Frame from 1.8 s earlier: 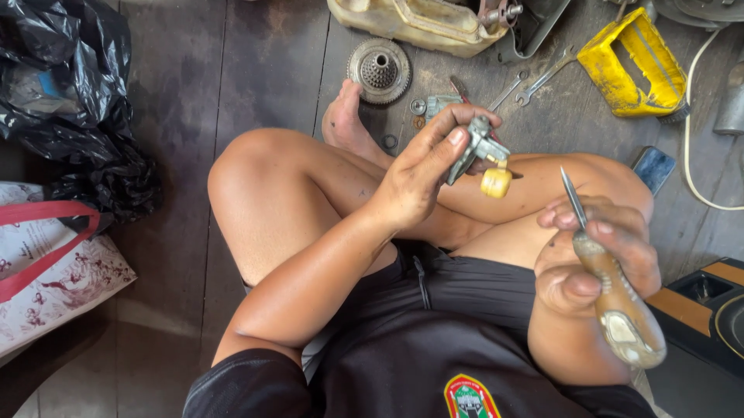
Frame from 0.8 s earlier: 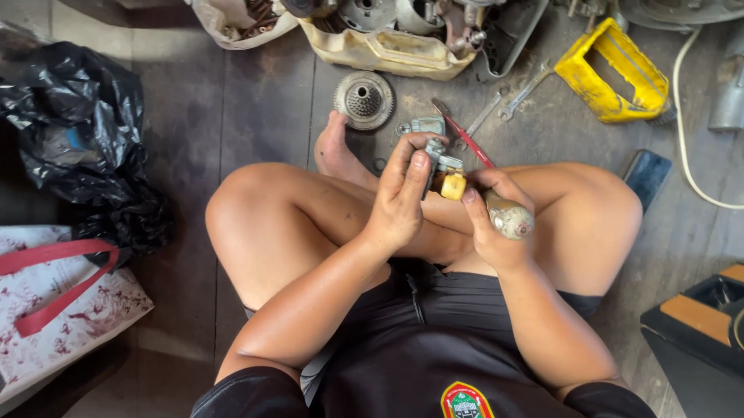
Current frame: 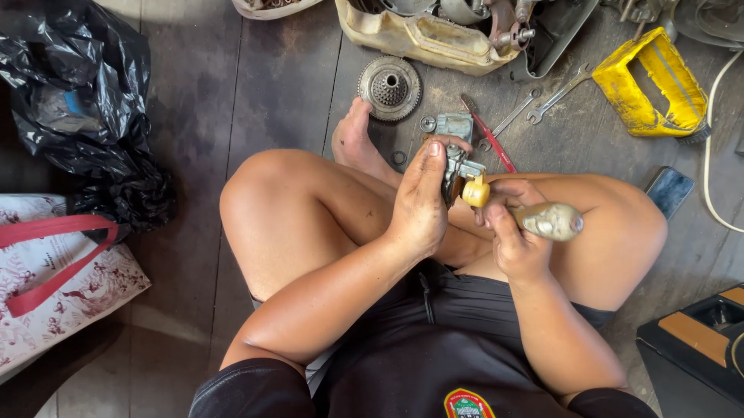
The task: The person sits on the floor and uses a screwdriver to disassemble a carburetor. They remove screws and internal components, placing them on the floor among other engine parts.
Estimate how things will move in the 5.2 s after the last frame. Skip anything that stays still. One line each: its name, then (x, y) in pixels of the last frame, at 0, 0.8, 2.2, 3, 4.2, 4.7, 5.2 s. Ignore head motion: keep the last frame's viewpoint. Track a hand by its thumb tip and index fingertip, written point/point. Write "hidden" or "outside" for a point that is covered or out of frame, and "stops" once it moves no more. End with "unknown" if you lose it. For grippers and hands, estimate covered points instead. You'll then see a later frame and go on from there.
metal carburetor part with yellow float: (463, 173) (498, 178) (491, 208) (482, 174) (513, 209) (485, 211) (470, 218)
screwdriver with worn tan handle: (537, 218) (593, 207) (550, 267) (542, 204) (566, 304) (570, 243) (558, 255)
left hand: (428, 145)/(462, 147) (488, 173)/(498, 154) (494, 216)/(513, 185) (501, 202)/(507, 163) (515, 222)/(526, 189) (483, 230)/(493, 200) (480, 250)/(485, 225)
right hand: (490, 206)/(488, 190) (542, 197)/(539, 181) (499, 221)/(516, 207) (501, 186)/(507, 165) (516, 262)/(529, 246) (505, 228)/(512, 212) (498, 245)/(503, 226)

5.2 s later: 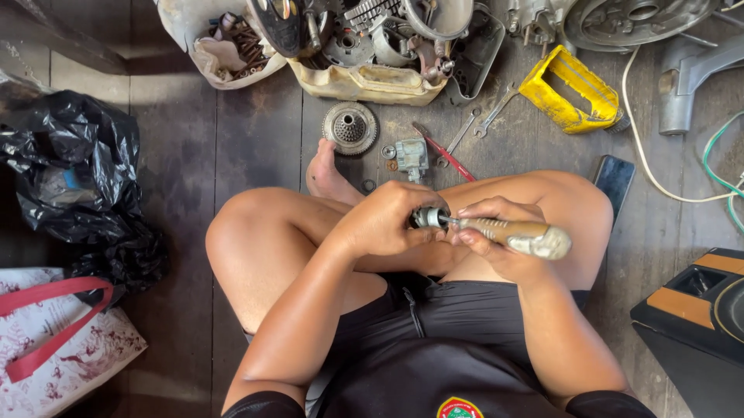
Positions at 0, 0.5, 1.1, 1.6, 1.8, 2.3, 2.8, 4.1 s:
metal carburetor part with yellow float: (428, 217) (426, 218) (426, 200) (434, 215) (427, 208) (424, 202) (431, 212) (431, 208)
screwdriver with worn tan handle: (507, 233) (511, 213) (512, 204) (518, 188) (523, 196) (513, 195) (515, 205) (507, 187)
left hand: (442, 243)/(442, 220) (444, 242)/(444, 218) (443, 225)/(439, 196) (444, 234)/(443, 206) (445, 233)/(441, 201) (443, 220)/(439, 196) (446, 228)/(445, 210) (444, 222)/(442, 208)
right hand: (456, 235)/(458, 219) (471, 219)/(466, 208) (469, 207)/(466, 194) (479, 200)/(471, 193) (486, 197)/(479, 191) (477, 196)/(467, 189) (482, 210)/(471, 200) (469, 199)/(458, 201)

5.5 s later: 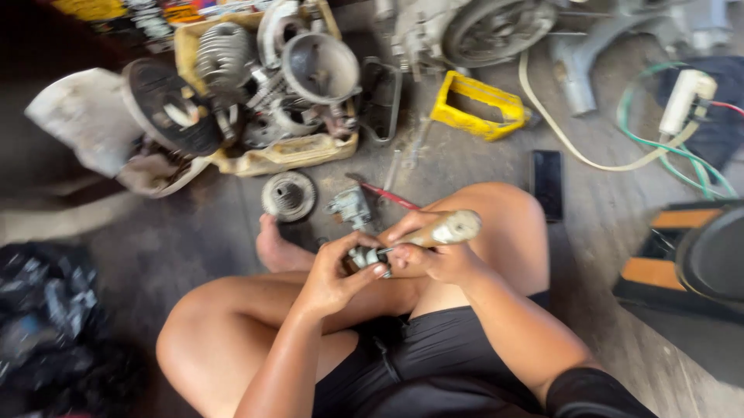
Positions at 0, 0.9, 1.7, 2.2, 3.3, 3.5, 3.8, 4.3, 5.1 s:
metal carburetor part with yellow float: (366, 258) (354, 252) (355, 245) (360, 239) (351, 242) (355, 246) (365, 249) stops
screwdriver with worn tan handle: (430, 236) (434, 218) (432, 228) (436, 226) (477, 272) (450, 295) (438, 276) (446, 254) (443, 237)
left hand: (387, 267)/(382, 248) (372, 266)/(368, 248) (376, 258)/(366, 236) (377, 252)/(369, 229) (371, 265)/(354, 234) (373, 266)/(359, 235) (379, 264)/(372, 238) stops
right hand: (395, 253)/(388, 247) (407, 230)/(403, 221) (397, 241)/(397, 229) (396, 245)/(398, 229) (446, 267)/(452, 235) (410, 293)/(418, 264) (390, 273)/(393, 246) (398, 260)/(404, 234) (401, 250)/(406, 230)

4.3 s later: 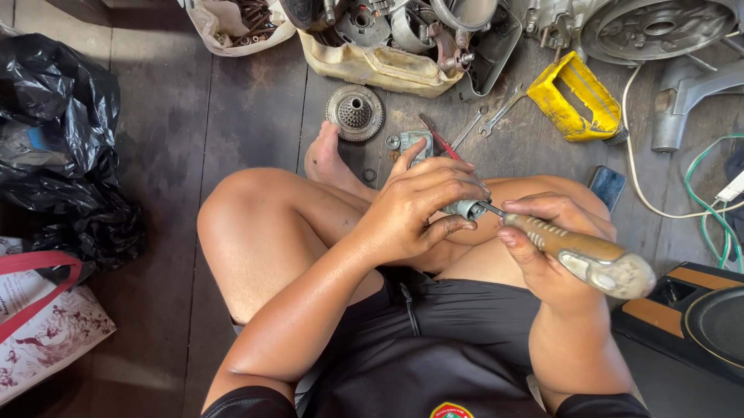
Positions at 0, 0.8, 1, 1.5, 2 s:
screwdriver with worn tan handle: (560, 244) (559, 226) (566, 229) (548, 240) (640, 317)
right hand: (497, 231)/(515, 207) (503, 222)/(512, 203) (507, 225)/(513, 207) (489, 236)/(500, 214) (615, 327)/(620, 281)

